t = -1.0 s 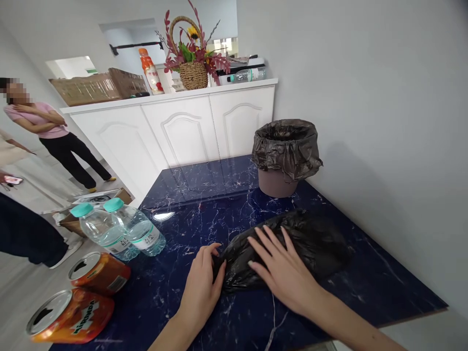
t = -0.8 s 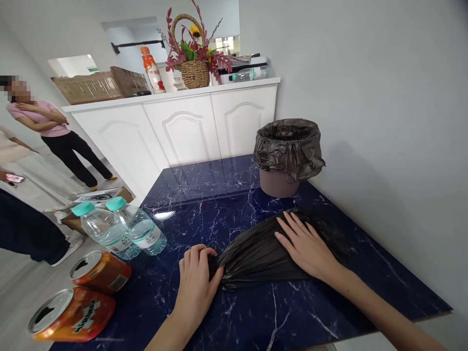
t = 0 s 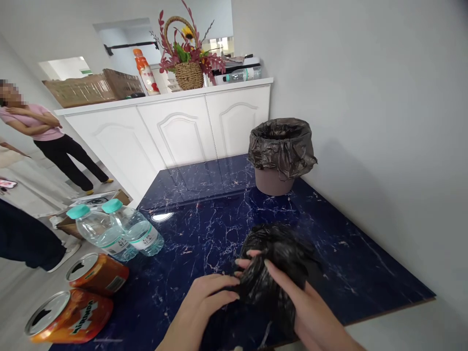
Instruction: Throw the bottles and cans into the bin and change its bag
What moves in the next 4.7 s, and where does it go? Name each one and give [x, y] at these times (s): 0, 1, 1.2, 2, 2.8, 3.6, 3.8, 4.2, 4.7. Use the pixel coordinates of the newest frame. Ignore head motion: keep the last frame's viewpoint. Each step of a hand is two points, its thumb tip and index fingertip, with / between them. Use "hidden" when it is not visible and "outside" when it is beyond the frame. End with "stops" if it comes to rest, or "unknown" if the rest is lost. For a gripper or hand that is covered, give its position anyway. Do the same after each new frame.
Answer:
spare black trash bag: [276, 268] [285, 255] [284, 252] [276, 273] [273, 269] [289, 237] [316, 220] stops
left hand: [234, 331]/[243, 304] [264, 300]/[273, 260] [258, 290]/[267, 254] [253, 267]/[256, 269] [265, 312]/[272, 261] [224, 229]/[226, 239] [226, 230]/[227, 238] stops
right hand: [267, 265]/[253, 253] [265, 281]/[261, 250] [271, 284]/[265, 251] [289, 290]/[274, 283] [268, 302]/[252, 273] [307, 253]/[282, 239] [323, 232]/[304, 221] [305, 242]/[299, 222] [241, 242]/[236, 227]

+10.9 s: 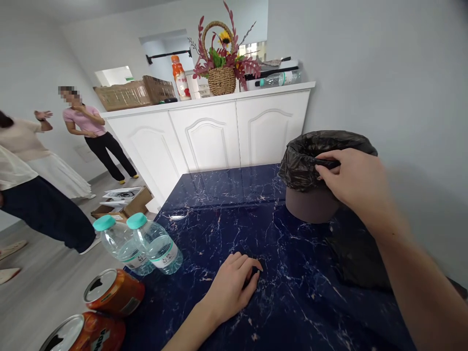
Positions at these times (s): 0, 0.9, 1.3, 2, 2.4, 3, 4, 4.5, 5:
mauve plastic bin: [316, 188] [265, 210] [264, 225] [265, 239] [267, 239] [276, 249] stops
translucent black bin liner: [311, 162] [263, 188] [261, 207] [264, 223] [268, 224] [275, 235] stops
clear water bottle with teal cap: [124, 247] [124, 247] [124, 247] [124, 247] [124, 247] [124, 247] [124, 247] [127, 252] [238, 171]
left hand: [257, 274]/[263, 273] [232, 253]/[233, 248] [231, 247]/[231, 249] [157, 242]/[150, 226] [150, 234]/[146, 217] unknown
right hand: [317, 166]/[315, 160] [278, 203]/[277, 197] [286, 227]/[277, 230] [295, 240]/[286, 229] [295, 173]/[293, 168] [291, 171]/[282, 163] [290, 175]/[280, 170] [288, 181]/[279, 174] [293, 176]/[280, 171]

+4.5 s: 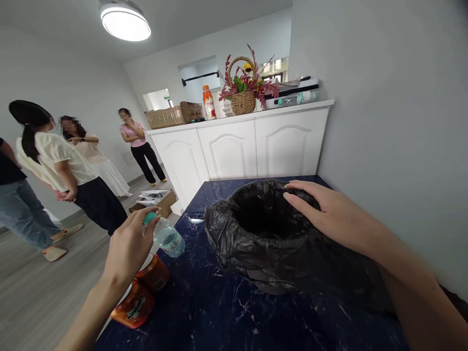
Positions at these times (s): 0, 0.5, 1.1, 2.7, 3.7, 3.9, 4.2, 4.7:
clear water bottle with teal cap: [165, 236] [244, 185] [274, 227] stops
orange soda can: [134, 304] [134, 304] [134, 304] [134, 304] [230, 219] [246, 204] [269, 184] [279, 199]
left hand: [158, 216]/[158, 209] [213, 188]/[208, 156] [292, 242]/[305, 218] [235, 212]/[227, 185] unknown
right hand: [287, 194]/[285, 187] [292, 190]/[286, 184] [292, 191]/[284, 184] [301, 188]/[291, 180] [297, 191]/[288, 182] [299, 191]/[289, 182] [308, 186]/[296, 178] [317, 182]/[306, 184]

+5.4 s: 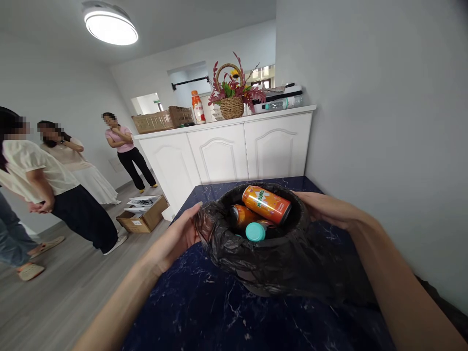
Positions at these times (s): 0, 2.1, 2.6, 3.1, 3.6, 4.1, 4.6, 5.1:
translucent black bin liner: [257, 248] [268, 212] [261, 203] [262, 215] [268, 209] [260, 202] [257, 208] [265, 213]
left hand: [205, 205]/[219, 213] [212, 186]/[222, 175] [191, 179]/[200, 178] [224, 180]/[231, 198] [246, 208]/[259, 218] [278, 194]/[260, 184] [258, 183]/[252, 194] [252, 196]/[258, 215]
right hand: [287, 193]/[278, 202] [318, 190]/[295, 182] [334, 155]/[317, 157] [326, 154]/[318, 184] [286, 186]/[269, 176] [276, 194]/[255, 185] [274, 203]/[276, 216] [285, 176]/[273, 184]

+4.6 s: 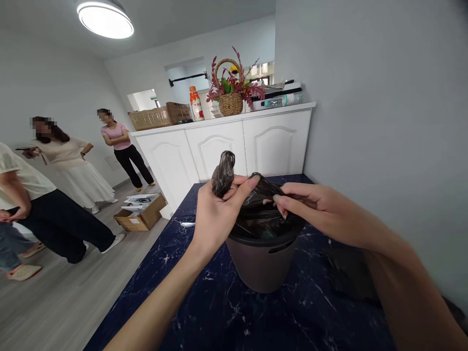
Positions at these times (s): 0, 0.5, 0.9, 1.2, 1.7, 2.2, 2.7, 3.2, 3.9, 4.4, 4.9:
translucent black bin liner: [257, 205] [265, 210] [269, 204] [282, 204] [309, 214] [271, 209] [269, 228] [257, 219] [249, 221] [246, 227] [248, 234]
left hand: [258, 179]/[252, 191] [252, 193]/[259, 212] [250, 211]/[265, 219] [254, 215]/[277, 206] [272, 214]/[295, 218] [278, 234]/[266, 193] [249, 209]/[257, 224] [250, 175]/[272, 200] [239, 173]/[236, 190] [221, 187]/[213, 202] [214, 194]/[208, 210]
right hand: [275, 200]/[276, 213] [286, 172]/[273, 180] [279, 176]/[273, 190] [278, 179]/[280, 198] [258, 231]/[269, 239] [273, 184]/[257, 211] [278, 216]/[268, 222] [285, 197]/[251, 188] [276, 207]/[257, 208] [280, 201]/[279, 212] [255, 217]/[257, 212]

